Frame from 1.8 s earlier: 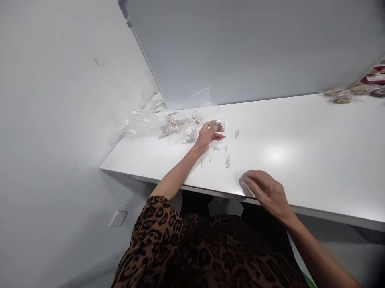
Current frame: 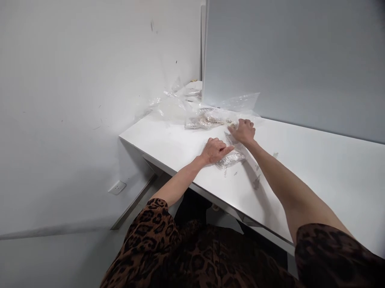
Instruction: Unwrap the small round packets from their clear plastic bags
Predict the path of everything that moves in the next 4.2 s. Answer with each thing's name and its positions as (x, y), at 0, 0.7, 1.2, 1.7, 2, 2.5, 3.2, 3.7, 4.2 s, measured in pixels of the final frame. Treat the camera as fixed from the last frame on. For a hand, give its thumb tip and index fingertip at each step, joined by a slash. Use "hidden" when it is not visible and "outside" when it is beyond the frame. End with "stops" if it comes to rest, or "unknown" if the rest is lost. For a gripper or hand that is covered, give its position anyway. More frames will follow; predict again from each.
large clear plastic bag: (242, 110) (334, 138) (372, 138) (373, 152) (317, 200) (349, 187) (153, 90) (157, 108) (159, 86)
gold round packet: (249, 132) (305, 158) (326, 198) (326, 198) (326, 198) hidden hidden hidden hidden
silver-grey round packet: hidden (283, 155) (280, 160) (278, 164) (276, 167) (276, 167) (276, 167) (258, 164) (257, 164)
left hand: (234, 147)/(220, 155) (245, 145)/(238, 148) (288, 174)/(287, 167) (321, 163)/(297, 138) (357, 174)/(348, 165) (356, 178)/(328, 192) (151, 84)/(151, 88) (150, 99)/(154, 106) (164, 65)/(169, 74)
right hand: (231, 126)/(236, 125) (383, 173)/(375, 166) outside outside outside unknown

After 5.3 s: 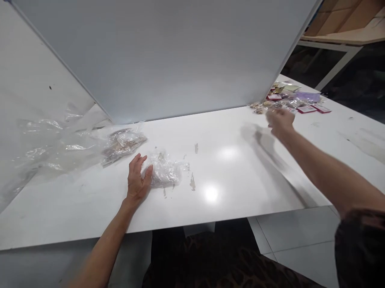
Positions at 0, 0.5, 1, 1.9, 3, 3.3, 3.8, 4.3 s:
crinkled clear plastic wrap: (162, 171) (168, 173) (169, 180) (221, 170) (202, 173) (212, 167) (215, 180) (180, 175)
left hand: (151, 168)/(147, 157) (158, 170)/(158, 162) (159, 174)/(160, 174) (221, 186)/(216, 161) (186, 166)/(186, 172) (180, 164)/(182, 159) (190, 172)/(179, 157) (156, 165)/(158, 164)
right hand: (266, 109)/(265, 112) (226, 131)/(227, 131) (170, 181)/(178, 171) (229, 137)/(236, 134) (200, 169)/(204, 169) (194, 172)/(201, 172) (195, 195)/(180, 193) (212, 196)/(210, 183)

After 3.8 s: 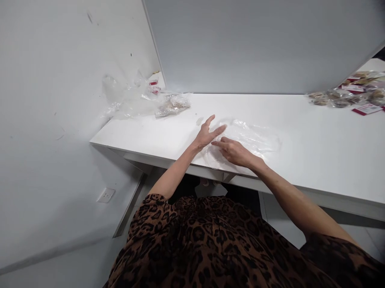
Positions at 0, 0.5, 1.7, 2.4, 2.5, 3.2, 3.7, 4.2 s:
crinkled clear plastic wrap: (244, 140) (212, 134) (207, 138) (226, 145) (225, 144) (212, 150) (214, 150) (206, 149)
pink round packet: hidden (215, 136) (228, 131) (228, 135) (226, 135) (234, 138) (239, 141) (240, 142)
dark round packet: hidden (222, 143) (238, 139) (244, 141) (240, 141) (250, 141) (258, 140) (258, 140)
left hand: (225, 127)/(218, 118) (196, 122)/(198, 121) (215, 139)/(217, 136) (201, 126)/(203, 127) (200, 128)/(200, 129) (194, 145)/(193, 141) (192, 143)/(193, 141) (179, 140)/(182, 142)
right hand: (222, 149)/(210, 145) (237, 148)/(238, 143) (239, 128)/(240, 134) (251, 131)/(252, 127) (256, 131)/(256, 127) (241, 135)/(235, 133) (266, 128)/(263, 124) (236, 146)/(234, 138)

